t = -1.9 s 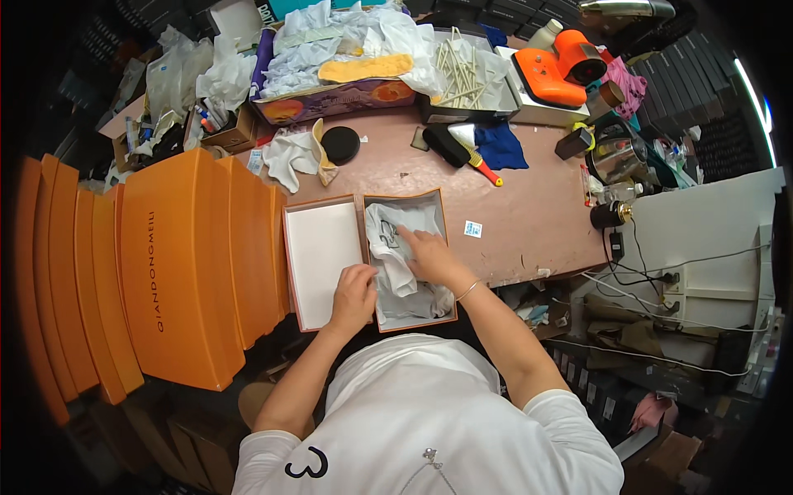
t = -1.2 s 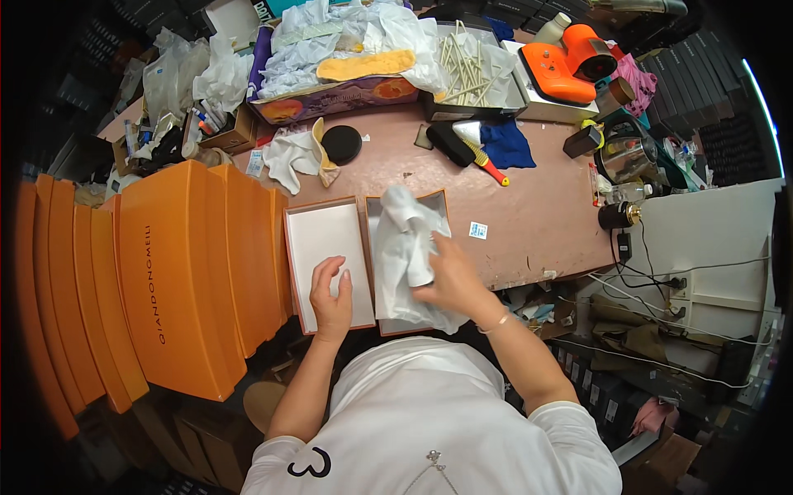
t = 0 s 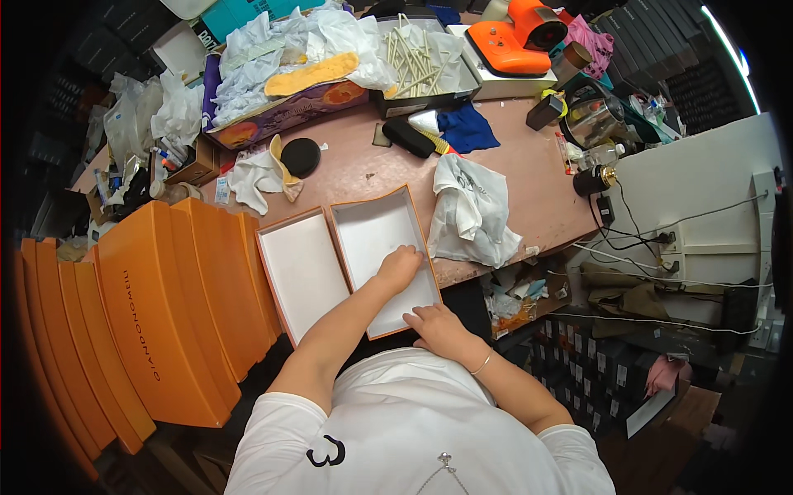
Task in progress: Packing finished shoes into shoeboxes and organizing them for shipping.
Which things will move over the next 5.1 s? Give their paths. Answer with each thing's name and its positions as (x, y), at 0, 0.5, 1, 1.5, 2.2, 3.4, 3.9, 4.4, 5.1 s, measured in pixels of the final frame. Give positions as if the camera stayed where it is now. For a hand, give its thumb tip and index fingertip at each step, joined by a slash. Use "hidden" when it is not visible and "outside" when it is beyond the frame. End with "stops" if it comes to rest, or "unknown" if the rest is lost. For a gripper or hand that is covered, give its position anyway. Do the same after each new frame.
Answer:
orange shoebox base: (384, 260) (460, 250) (399, 250) (397, 256) (397, 256) (400, 263) (459, 235) (513, 218) (513, 218)
orange shoebox lid: (304, 272) (304, 272) (304, 272) (304, 272) (304, 272) (407, 254) (475, 227) (488, 218) (488, 218)
shoes in white dust bags: (472, 212) (472, 212) (472, 212) (474, 193) (386, 243) hidden hidden hidden hidden
small white desiccant packets: hidden (271, 238) (348, 244) hidden hidden hidden hidden hidden hidden
left hand: (413, 265)/(414, 258) (270, 237)/(268, 227) (347, 252)/(352, 238) (389, 249)/(397, 230) (336, 270)/(333, 249) (371, 285)/(353, 266) (438, 265)/(435, 249) (145, 360)/(109, 343) (455, 257)/(458, 235)
right hand: (415, 335)/(411, 319) (515, 312)/(498, 291) (425, 322)/(429, 311) (467, 248)/(472, 212) (417, 287)/(416, 270) (439, 252)/(441, 250) (509, 246)/(507, 219) (420, 228)/(416, 202) (438, 141)/(443, 123)

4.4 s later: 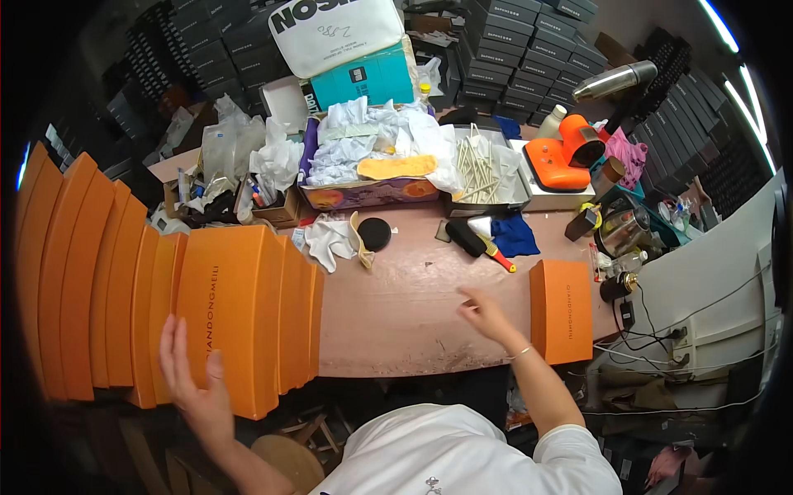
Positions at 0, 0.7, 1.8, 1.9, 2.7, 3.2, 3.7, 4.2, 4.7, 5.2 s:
blue cloth: (513, 235) (503, 233) (564, 282) (573, 282) (567, 241) (594, 316) (598, 341) (554, 217) (556, 286) (536, 258)
dark square bottle: (580, 224) (580, 224) (577, 214) (571, 219) (529, 228) (534, 234) (560, 219) (547, 213) (527, 229) (532, 224)
left hand: (212, 349)/(180, 323) (484, 335)/(489, 318) (575, 228)/(577, 196) (568, 231)/(570, 207) (529, 243)/(520, 215) (534, 248)/(525, 220) (559, 234)/(560, 209) (547, 227)/(540, 200) (530, 243)/(519, 218) (532, 237)/(522, 207)
right hand: (458, 312)/(458, 290) (481, 240)/(487, 224) (563, 289)/(561, 281) (573, 286)/(571, 280) (554, 252)/(561, 236) (587, 332)/(596, 318) (595, 355)/(602, 343) (546, 227)/(556, 213) (559, 299)/(555, 284) (529, 266)/(526, 252)

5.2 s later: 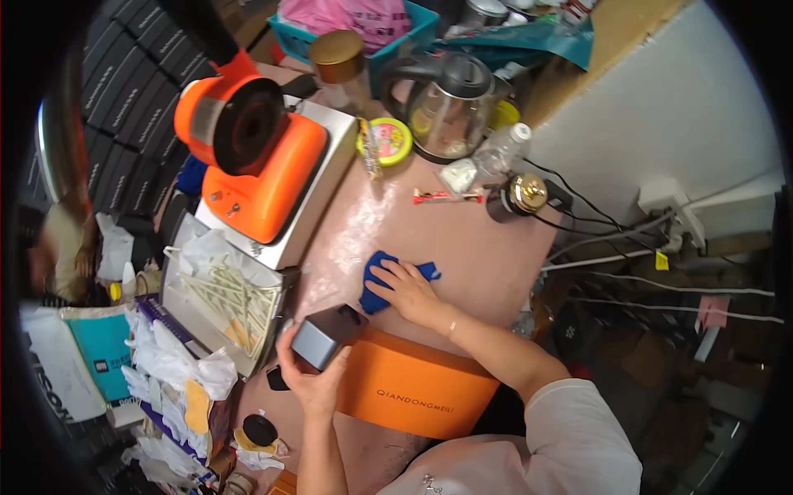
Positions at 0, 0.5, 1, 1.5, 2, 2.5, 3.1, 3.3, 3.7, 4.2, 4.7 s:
orange shoebox base: hidden hidden hidden (394, 428) (395, 412) (413, 357) stops
orange shoebox lid: (414, 391) (414, 391) (414, 391) (414, 391) (412, 397) (434, 339) (445, 349) stops
blue cloth: (388, 281) (439, 304) (527, 292) (349, 375) (311, 321) stops
dark square bottle: (327, 337) (354, 205) (349, 199) stops
orange shoebox base: hidden hidden hidden hidden hidden hidden outside (375, 440) (378, 453) stops
orange shoebox lid: hidden hidden hidden outside outside outside (356, 474) (372, 415) outside stops
translucent foam sheet: hidden hidden hidden hidden hidden hidden hidden hidden (370, 457) (340, 461) (330, 471)
white dust bag with script logo: hidden hidden hidden hidden hidden hidden hidden hidden hidden (396, 444) (384, 430)
left hand: (346, 349)/(297, 324) (372, 216)/(339, 193) (341, 332)/(299, 308) (385, 470)/(360, 464) outside outside outside (375, 457)/(360, 440) outside (394, 446)/(374, 438) (366, 461)/(348, 453)
right hand: (390, 295)/(372, 283) (448, 327)/(430, 308) (535, 283)/(521, 276) (334, 385)/(326, 378) (345, 374)/(326, 339) (418, 357)/(390, 324) (402, 494)/(374, 464) (402, 434)/(397, 404) (395, 471)/(369, 459) outside (403, 434)/(403, 425)

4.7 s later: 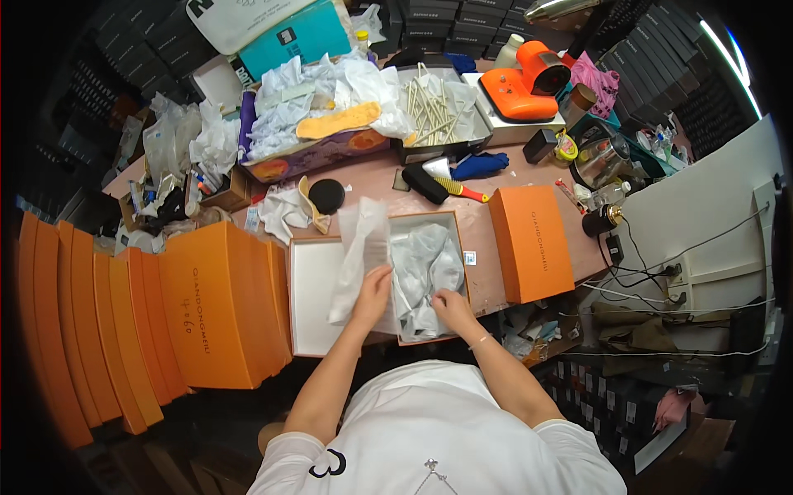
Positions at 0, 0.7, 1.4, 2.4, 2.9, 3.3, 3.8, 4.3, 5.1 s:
white dust bag with script logo: (418, 287) (370, 285) (374, 285) (378, 289) (326, 253) (346, 255) (335, 254) (335, 254) (343, 279)
black high-heeled sandal: hidden hidden hidden (424, 294) (460, 296) (460, 287) (410, 228) (377, 271) (317, 281)
left hand: (394, 287)/(386, 269) (321, 262)/(346, 249) (320, 271)/(330, 262) (317, 269)/(331, 257) (261, 265)/(263, 252) (340, 292)/(335, 283) (399, 216)/(408, 219) (350, 259)/(362, 259) (308, 276)/(320, 264)
right hand: (433, 299)/(433, 298) (415, 344)/(410, 330) (437, 317)/(437, 308) (407, 302)/(408, 286) (495, 291)/(489, 277) (504, 284)/(496, 267) (459, 257)/(447, 217) (397, 311)/(387, 276) (350, 334)/(341, 317)

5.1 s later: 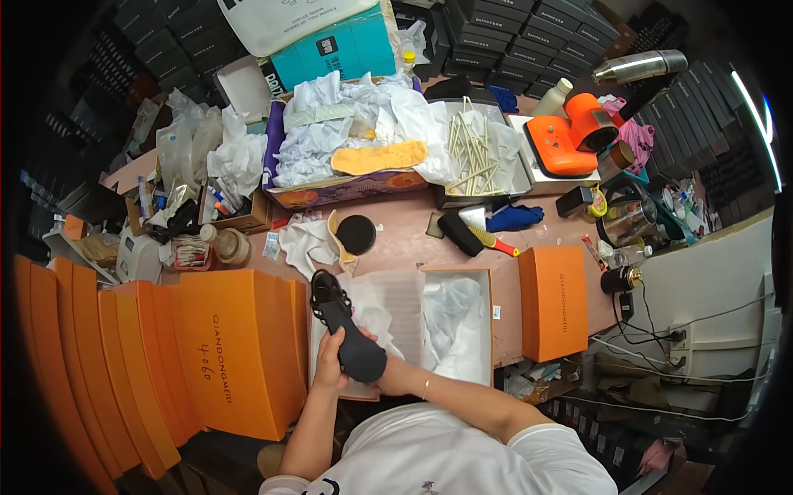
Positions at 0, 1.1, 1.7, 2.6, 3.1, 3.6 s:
white dust bag with script logo: (369, 324) (344, 356) stops
black high-heeled sandal: (347, 332) (341, 317) (387, 358) (396, 385) (385, 375) (386, 380)
black sponge pad: (460, 233) (379, 261) (404, 356) (416, 380) (453, 379) (432, 341)
left hand: (340, 328)/(350, 312) (308, 304)/(337, 294) (362, 336)/(396, 334) (374, 373)/(411, 373) (367, 368)/(396, 374) (381, 390)/(395, 390)
right hand: (370, 377)/(362, 359) (380, 262)/(375, 240) (397, 353)/(398, 345) (409, 398)/(395, 386) (474, 393)/(462, 379) (449, 362)/(430, 346)

